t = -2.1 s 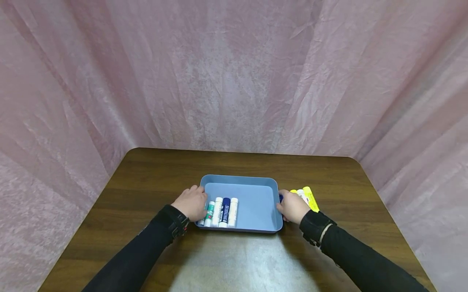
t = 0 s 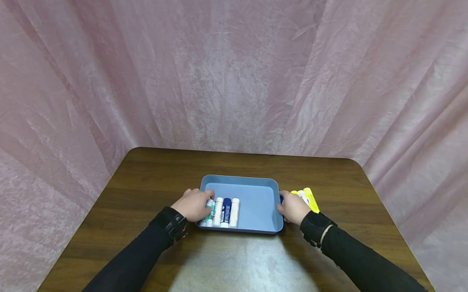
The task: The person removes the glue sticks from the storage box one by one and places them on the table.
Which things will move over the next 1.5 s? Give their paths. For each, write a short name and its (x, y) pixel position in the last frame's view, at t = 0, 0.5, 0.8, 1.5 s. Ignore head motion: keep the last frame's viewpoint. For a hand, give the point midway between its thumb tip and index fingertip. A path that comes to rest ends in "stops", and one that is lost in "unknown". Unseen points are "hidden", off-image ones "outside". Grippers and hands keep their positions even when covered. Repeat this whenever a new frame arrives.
green and white glue stick: (207, 210) (207, 203) (206, 198) (195, 190)
left hand: (211, 204) (212, 193) (210, 189) (198, 180)

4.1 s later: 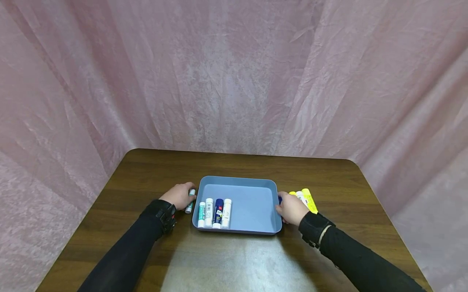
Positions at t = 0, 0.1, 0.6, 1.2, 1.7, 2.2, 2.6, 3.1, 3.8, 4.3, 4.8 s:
left hand: (194, 192) (194, 192) (192, 189) (197, 185) (202, 201) (203, 206) (203, 208) (205, 206) (208, 206) stops

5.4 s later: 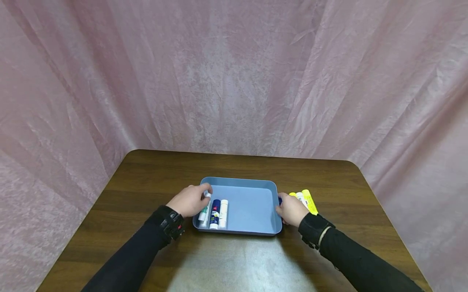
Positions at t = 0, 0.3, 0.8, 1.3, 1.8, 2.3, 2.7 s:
green and white glue stick: (205, 207) (203, 202) (200, 197) (193, 192) (186, 193) (184, 198) (183, 200)
left hand: (209, 196) (208, 191) (205, 184) (198, 181) (190, 181) (187, 186) (187, 188)

